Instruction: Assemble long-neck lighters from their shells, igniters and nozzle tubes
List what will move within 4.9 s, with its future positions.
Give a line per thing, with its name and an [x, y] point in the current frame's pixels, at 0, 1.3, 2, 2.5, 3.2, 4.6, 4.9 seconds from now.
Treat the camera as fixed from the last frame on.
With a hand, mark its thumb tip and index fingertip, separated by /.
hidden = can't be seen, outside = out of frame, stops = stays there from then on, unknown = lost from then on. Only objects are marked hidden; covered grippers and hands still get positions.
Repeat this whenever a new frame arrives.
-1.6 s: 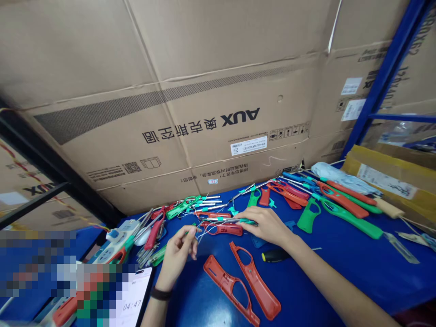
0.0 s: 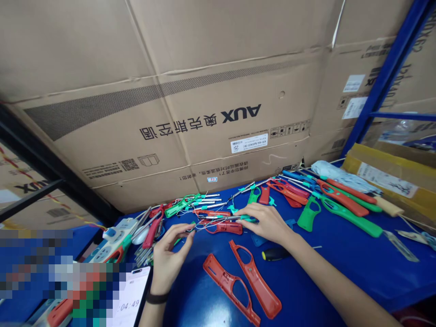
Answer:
metal nozzle tube with wired igniter: [221, 220] [247, 235] [249, 231] [249, 228] [249, 225] [253, 231] [254, 231]
left hand: [194, 235]/[193, 227] [220, 248]/[225, 244] [243, 253]/[244, 228] [240, 248]/[242, 238] [235, 246]/[244, 238] [239, 254]/[254, 249] [242, 253]/[250, 248]
right hand: [239, 221]/[235, 216] [246, 236]/[247, 236] [243, 232]/[243, 234] [243, 232]/[244, 235] [243, 229]/[237, 225] [244, 231]/[241, 230] [242, 236]/[241, 236]

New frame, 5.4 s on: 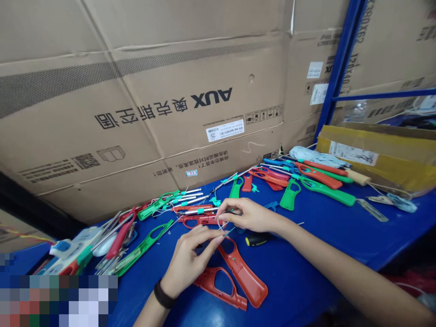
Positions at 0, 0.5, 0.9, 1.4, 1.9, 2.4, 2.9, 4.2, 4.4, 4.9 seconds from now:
metal nozzle tube with wired igniter: [232, 214] [230, 218] [230, 220] [228, 220] [229, 222] [226, 226] [224, 230] [228, 227] stops
left hand: [222, 239]/[229, 236] [221, 238]/[221, 232] [221, 237]/[225, 235] [219, 233]/[221, 235] [212, 231]/[217, 228] [212, 235]/[213, 235] [212, 235]/[211, 240] [218, 244]/[220, 225] [216, 241]/[220, 229] [214, 239]/[218, 227]
right hand: [219, 219]/[219, 220] [217, 216]/[212, 220] [219, 227]/[211, 227] [220, 228]/[209, 223] [224, 230]/[220, 217] [223, 234]/[220, 229] [223, 238]/[222, 228] [223, 230]/[221, 230] [222, 231]/[222, 231] [223, 234]/[222, 231]

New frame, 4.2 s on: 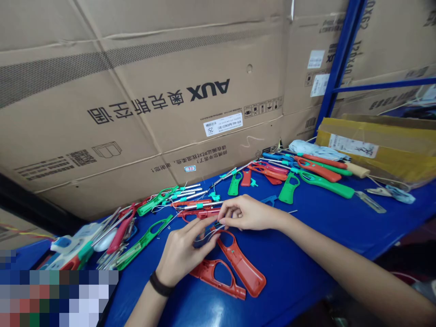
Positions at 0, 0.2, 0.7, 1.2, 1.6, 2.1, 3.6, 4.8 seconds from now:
metal nozzle tube with wired igniter: [226, 221] [226, 221] [226, 221] [226, 221] [226, 221] [228, 220] [224, 216] [224, 212]
left hand: [217, 237]/[218, 219] [214, 234]/[218, 223] [213, 232]/[217, 221] [211, 234]/[218, 224] [210, 232]/[219, 225] [209, 229]/[215, 224] [207, 226]/[209, 225] [199, 221]/[202, 217]

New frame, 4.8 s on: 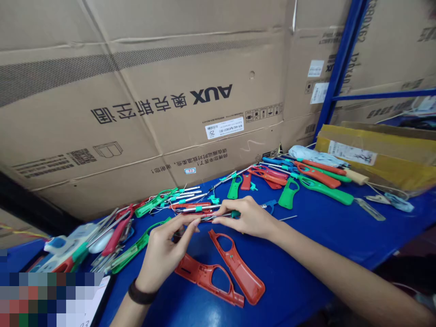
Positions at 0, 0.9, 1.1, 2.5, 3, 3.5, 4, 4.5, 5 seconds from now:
metal nozzle tube with wired igniter: [223, 215] [219, 219] [218, 220] [218, 223] stops
left hand: [198, 224]/[201, 221] [199, 227]/[204, 222] [201, 226]/[204, 224] [204, 230]/[204, 240] [202, 221]/[203, 245] [205, 228]/[205, 239] [210, 226]/[210, 241] [204, 228]/[209, 227] [208, 228]/[207, 225]
right hand: [215, 222]/[215, 220] [216, 225]/[216, 223] [216, 223]/[216, 224] [218, 227]/[213, 226] [217, 226]/[216, 225] [217, 226]/[215, 225] [216, 227]/[212, 227] [216, 226]/[212, 225] [213, 230]/[208, 230]

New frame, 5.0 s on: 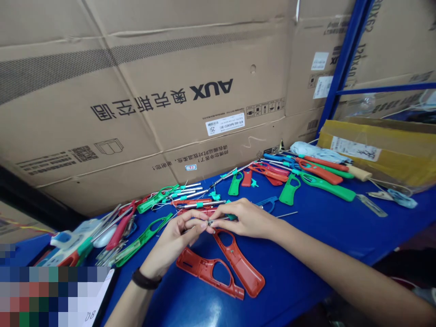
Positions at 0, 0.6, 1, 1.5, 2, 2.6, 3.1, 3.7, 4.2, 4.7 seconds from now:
metal nozzle tube with wired igniter: [221, 219] [218, 217] [219, 216] [220, 220] [221, 219] [219, 217] [219, 225] [218, 242] [219, 265] [220, 262]
red lighter shell half: [210, 272] [210, 272] [210, 272] [210, 272] [210, 272] [210, 272] [210, 272] [195, 290] [183, 308] [183, 307]
red lighter shell half: [240, 262] [240, 262] [240, 262] [240, 262] [240, 262] [240, 262] [240, 262] [228, 247] [200, 254] [200, 254]
left hand: [209, 223]/[208, 221] [204, 217]/[208, 217] [207, 222]/[209, 222] [209, 224]/[207, 229] [195, 209]/[206, 222] [199, 222]/[204, 236] [190, 217]/[202, 231] [185, 316]/[182, 294] outside/[173, 310] outside/[175, 304]
right hand: [214, 226]/[210, 225] [219, 221]/[210, 218] [217, 220]/[210, 217] [216, 224]/[212, 224] [220, 222]/[221, 219] [221, 218]/[219, 217] [217, 226]/[215, 228] [214, 245]/[215, 249] [214, 270]/[216, 276] [214, 265]/[216, 272]

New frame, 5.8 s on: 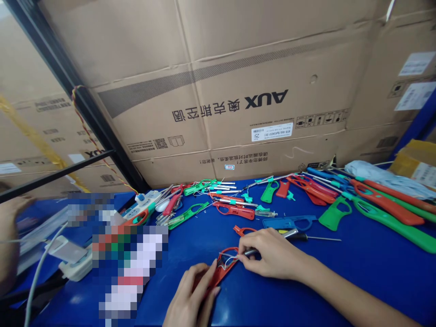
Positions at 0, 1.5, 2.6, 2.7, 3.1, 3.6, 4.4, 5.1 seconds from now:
metal nozzle tube with wired igniter: [248, 253] [246, 249] [245, 255] [245, 254] [244, 266] [244, 289] [249, 290] [253, 282]
red lighter shell half: [217, 273] [218, 271] [217, 274] [217, 274] [217, 280] [216, 301] [218, 296] [220, 294]
left hand: [214, 289]/[217, 263] [210, 288]/[222, 262] [214, 287]/[222, 262] [213, 287]/[222, 263] [207, 293]/[221, 276] [208, 313]/[213, 298] [211, 310]/[226, 297] [212, 307]/[224, 296]
right hand: [243, 257]/[243, 263] [243, 255]/[240, 256] [240, 260]/[238, 254] [239, 265]/[237, 256] [240, 273]/[236, 275] [238, 297]/[239, 299] [242, 294]/[238, 295] [249, 284]/[247, 287]

